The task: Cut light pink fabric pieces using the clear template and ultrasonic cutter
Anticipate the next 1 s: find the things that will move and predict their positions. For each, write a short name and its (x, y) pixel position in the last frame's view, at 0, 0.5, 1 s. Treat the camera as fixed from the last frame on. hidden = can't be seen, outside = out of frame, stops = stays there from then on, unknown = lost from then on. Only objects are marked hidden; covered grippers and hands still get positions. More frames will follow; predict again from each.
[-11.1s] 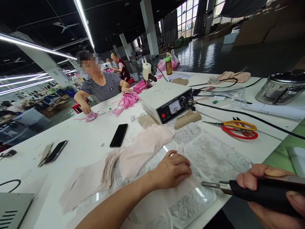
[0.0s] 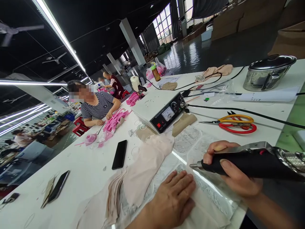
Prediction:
black handheld ultrasonic cutter: (248, 163) (243, 163) (244, 158)

